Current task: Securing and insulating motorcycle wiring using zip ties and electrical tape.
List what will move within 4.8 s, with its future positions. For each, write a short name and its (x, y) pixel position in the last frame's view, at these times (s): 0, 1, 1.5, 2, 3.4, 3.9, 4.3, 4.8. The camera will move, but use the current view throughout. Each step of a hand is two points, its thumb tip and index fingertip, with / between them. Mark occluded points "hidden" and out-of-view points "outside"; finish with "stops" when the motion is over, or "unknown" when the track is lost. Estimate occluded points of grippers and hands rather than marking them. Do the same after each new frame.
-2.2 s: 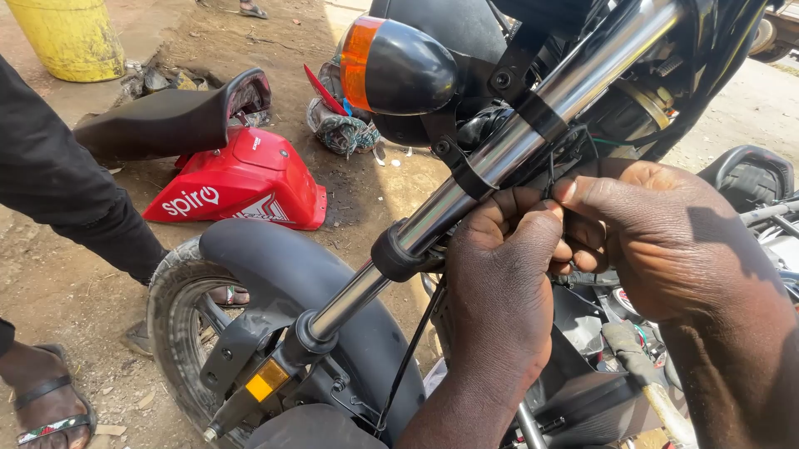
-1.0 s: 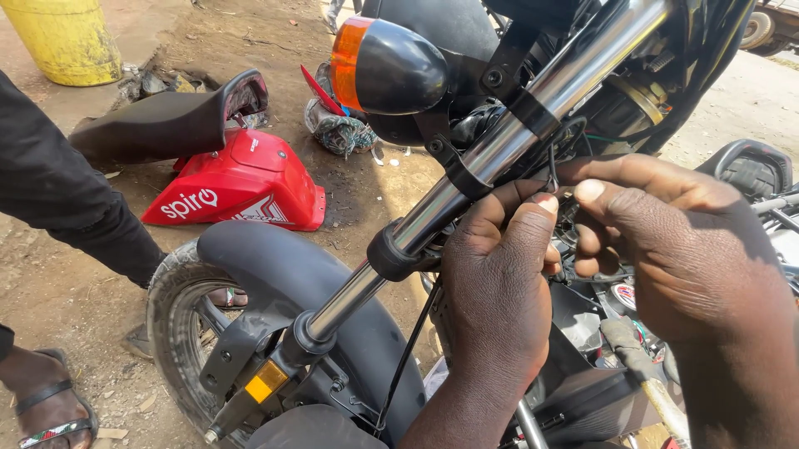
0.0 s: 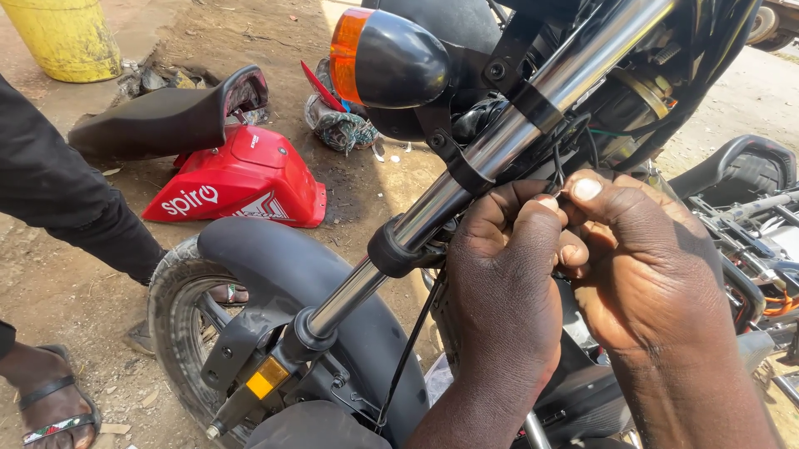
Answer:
left hand: (545, 211)/(563, 200) (540, 211)/(552, 194) (543, 204)/(553, 185) (538, 203)/(553, 182) (547, 203)/(555, 187) (547, 203)/(560, 189) (545, 209)/(554, 185) (553, 200)/(566, 193)
right hand: (582, 185)/(591, 213) (559, 203)/(565, 197) (564, 190)/(568, 232) (561, 182)/(564, 189) (549, 188)/(554, 195) (566, 196)/(566, 193) (557, 189)/(565, 191) (565, 190)/(576, 198)

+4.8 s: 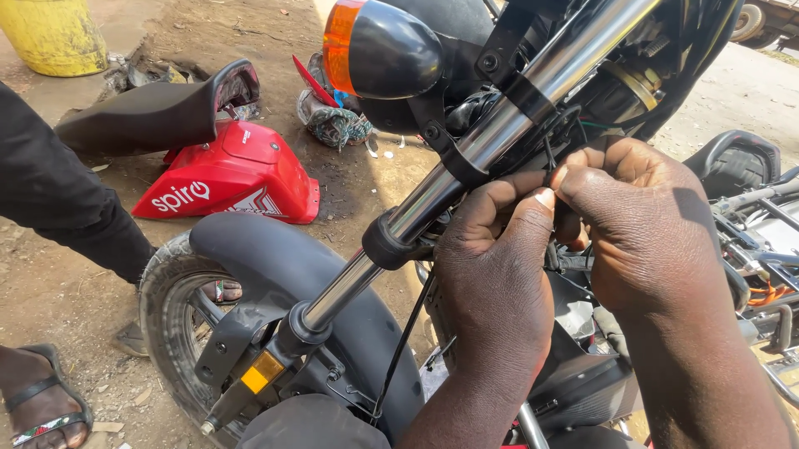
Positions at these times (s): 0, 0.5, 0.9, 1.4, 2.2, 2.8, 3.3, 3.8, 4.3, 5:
left hand: (548, 191)/(560, 184) (526, 201)/(543, 173) (542, 193)/(555, 179) (545, 195)/(550, 185) (530, 200)/(540, 182) (530, 195)/(544, 177) (520, 209)/(538, 174) (528, 199)/(547, 180) (535, 198)/(553, 184) (526, 200)/(549, 181)
right hand: (559, 181)/(569, 189) (549, 179)/(556, 186) (582, 191)/(560, 159) (565, 184)/(561, 181) (553, 185)/(554, 192) (551, 174)/(553, 178) (563, 181)/(563, 201) (569, 191)/(549, 175) (558, 179)/(555, 200) (556, 180)/(552, 182)

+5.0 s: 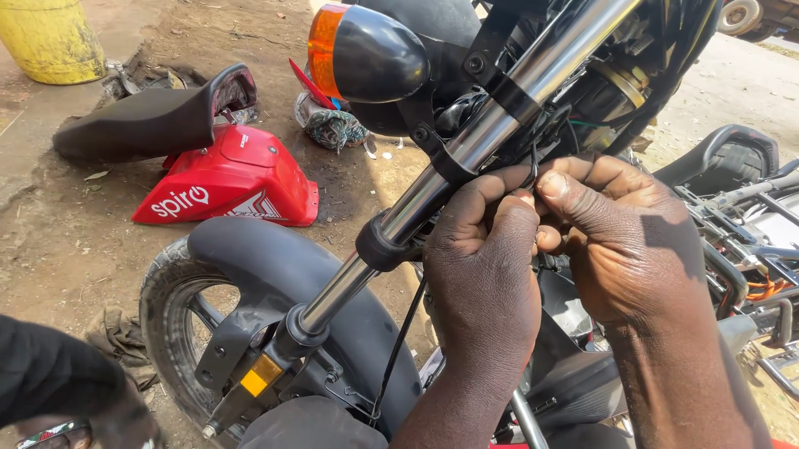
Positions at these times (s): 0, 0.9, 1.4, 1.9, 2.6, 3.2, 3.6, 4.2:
left hand: (518, 201)/(541, 181) (513, 198)/(537, 175) (524, 206)/(545, 176) (532, 202)/(539, 166) (533, 202)/(535, 189) (533, 202)/(533, 196) (528, 199)/(538, 191) (523, 195)/(530, 187)
right hand: (548, 180)/(544, 181) (539, 173)/(539, 186) (579, 189)/(549, 170) (545, 185)/(546, 164) (591, 172)/(554, 174) (543, 175)/(547, 184) (571, 176)/(547, 159) (539, 184)/(535, 188)

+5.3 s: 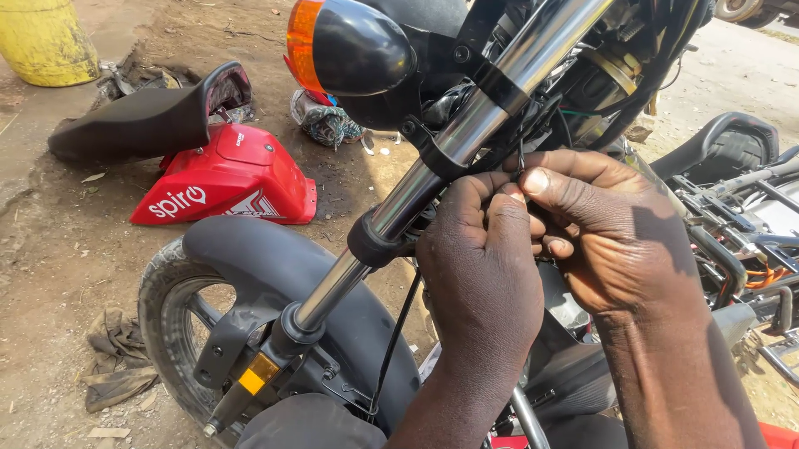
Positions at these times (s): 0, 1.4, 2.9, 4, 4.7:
thin spliced motorcycle wires: (521, 167) (503, 158) (489, 168) (485, 178) (485, 178)
roll of black electrical tape: hidden (630, 276) (644, 264) (649, 347) (605, 354)
left hand: (502, 199)/(528, 190) (519, 183)/(513, 187) (528, 216)/(515, 172) (655, 356)/(670, 314) (592, 384)/(643, 323)
right hand: (530, 183)/(527, 176) (586, 315)/(555, 294) (656, 291)/(651, 277) (639, 356)/(613, 360) (633, 360)/(634, 359)

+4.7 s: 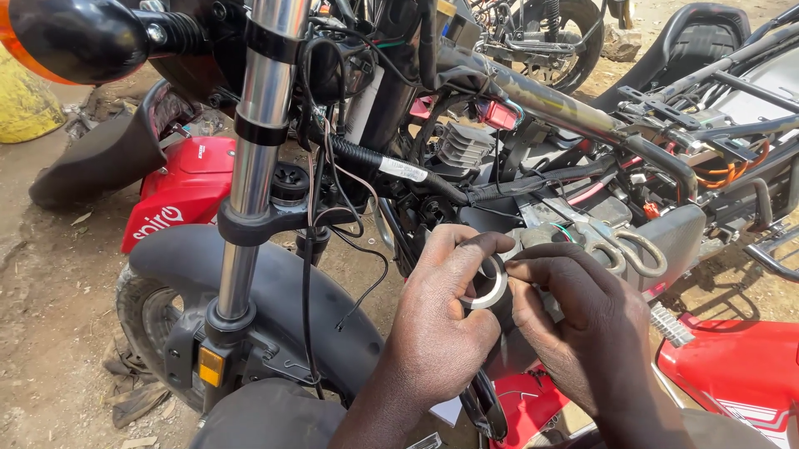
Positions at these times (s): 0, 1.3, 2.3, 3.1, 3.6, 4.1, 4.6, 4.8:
roll of black electrical tape: (482, 282) (480, 280) (478, 277) (483, 318) (481, 296) (461, 271) (472, 283) (472, 285)
grey-handled scissors: (609, 242) (609, 242) (609, 242) (609, 242) (595, 237) (628, 277) (572, 290) (568, 292)
left hand: (471, 313)/(513, 244) (477, 316)/(510, 247) (503, 299)/(497, 244) (502, 356)/(532, 300) (492, 321)/(522, 270) (469, 298)/(488, 229) (486, 310)/(509, 242) (481, 309)/(498, 235)
right hand: (522, 282)/(518, 281) (521, 280)/(514, 272) (514, 283)/(507, 281) (646, 230)/(640, 217) (615, 255)/(617, 235) (693, 329)/(670, 273) (624, 326)/(591, 287) (616, 325)/(586, 296)

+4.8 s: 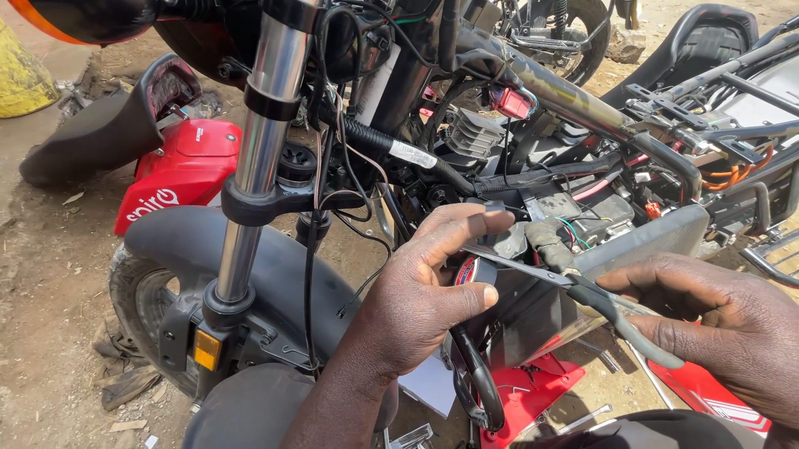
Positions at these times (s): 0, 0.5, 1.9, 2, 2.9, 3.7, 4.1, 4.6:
thin spliced motorcycle wires: (338, 114) (338, 114) (338, 114) (338, 114) (338, 114) (340, 83) (350, 87) (353, 93)
roll of black electrical tape: (476, 274) (476, 270) (544, 193) (544, 193) (544, 193) (544, 193) hidden hidden
grey-handled scissors: (574, 284) (619, 232) hidden hidden hidden hidden hidden hidden
cut strip of black tape: (496, 215) (497, 202) (507, 225) (505, 226) (454, 218) (404, 102) (373, 78) (361, 82)
left hand: (490, 296)/(509, 222) (504, 289)/(511, 213) (486, 264)/(492, 254) (489, 258)/(497, 248) (429, 223)/(420, 206) (331, 95)/(326, 104) (336, 109)/(356, 119) (344, 112)/(356, 122)
right hand: (620, 319)/(590, 289) (645, 258)/(645, 245) (530, 218)/(505, 251) (511, 242)/(510, 245) (484, 227)/(482, 227) (421, 95)/(421, 100) (387, 62)/(394, 103) (371, 73)/(373, 102)

